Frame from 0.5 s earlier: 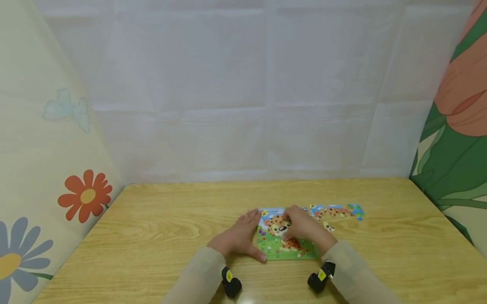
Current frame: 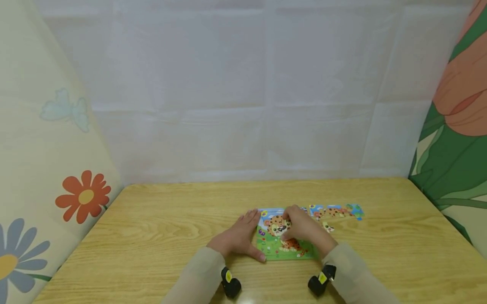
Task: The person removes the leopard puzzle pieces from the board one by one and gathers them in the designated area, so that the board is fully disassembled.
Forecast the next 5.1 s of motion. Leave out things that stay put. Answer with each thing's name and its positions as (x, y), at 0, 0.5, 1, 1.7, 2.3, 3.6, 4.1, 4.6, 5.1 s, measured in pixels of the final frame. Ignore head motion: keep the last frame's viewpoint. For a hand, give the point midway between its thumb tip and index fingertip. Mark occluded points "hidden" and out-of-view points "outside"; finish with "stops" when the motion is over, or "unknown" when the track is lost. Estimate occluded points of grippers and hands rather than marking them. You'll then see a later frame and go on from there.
leopard face puzzle piece: (284, 228) (284, 226) (284, 223) (305, 217) (327, 218) (341, 225) (340, 226) hidden hidden
right hand: (265, 227) (265, 225) (266, 218) (286, 208) (308, 209) (324, 219) (324, 218) (309, 207) (288, 212)

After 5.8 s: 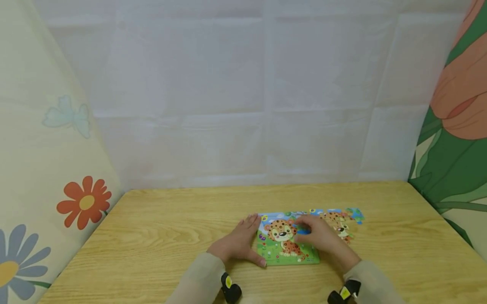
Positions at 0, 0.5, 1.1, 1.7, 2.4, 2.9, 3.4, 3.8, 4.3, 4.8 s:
green and blue edge puzzle piece: (303, 233) (301, 233) (300, 233) (301, 232) (304, 232) (311, 228) (322, 227) (339, 227) (351, 227) (360, 230)
right hand: (276, 228) (277, 234) (277, 233) (276, 234) (279, 225) (288, 218) (300, 213) (313, 212) (325, 215) (337, 221)

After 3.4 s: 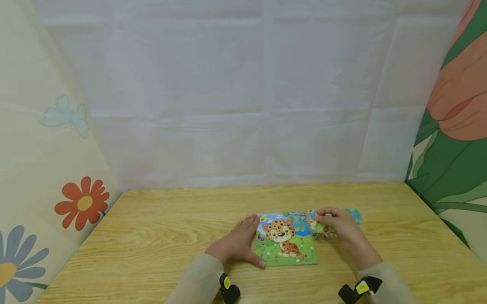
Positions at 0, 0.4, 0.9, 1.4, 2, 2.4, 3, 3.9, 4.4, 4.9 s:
green and blue edge puzzle piece: (320, 227) (336, 228) (349, 227) (357, 230) (358, 231) (358, 229) (360, 230) stops
right hand: (299, 214) (311, 213) (323, 215) (335, 221) (339, 220) (341, 220) (334, 211) (289, 220) (262, 232) (251, 243)

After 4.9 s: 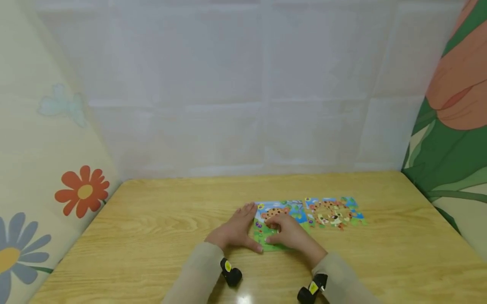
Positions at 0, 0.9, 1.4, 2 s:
green grass corner puzzle piece: (265, 240) (265, 238) (264, 237) (271, 232)
right hand: (249, 231) (250, 232) (249, 231) (253, 215)

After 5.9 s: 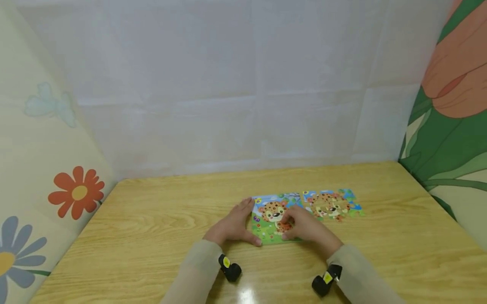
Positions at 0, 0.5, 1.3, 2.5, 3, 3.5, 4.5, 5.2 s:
leopard paws puzzle piece: (281, 231) (280, 231) (283, 225) (320, 216) (339, 224) (344, 228) (345, 230) (351, 229)
right hand: (266, 229) (265, 228) (267, 218) (303, 206) (319, 214) (325, 218) (325, 212) (290, 209)

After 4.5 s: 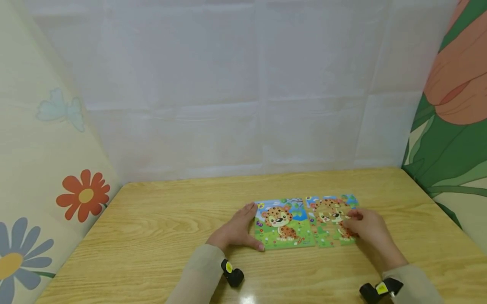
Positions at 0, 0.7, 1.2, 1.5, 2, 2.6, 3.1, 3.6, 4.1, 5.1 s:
leopard tail corner puzzle piece: (304, 236) (304, 236) (304, 236) (304, 236) (301, 233) (301, 232) (301, 231) (302, 228) (318, 221) hidden
right hand: (327, 217) (292, 213) (279, 225) (278, 228) (280, 231) (281, 229) (281, 227) (282, 216) (299, 209) unknown

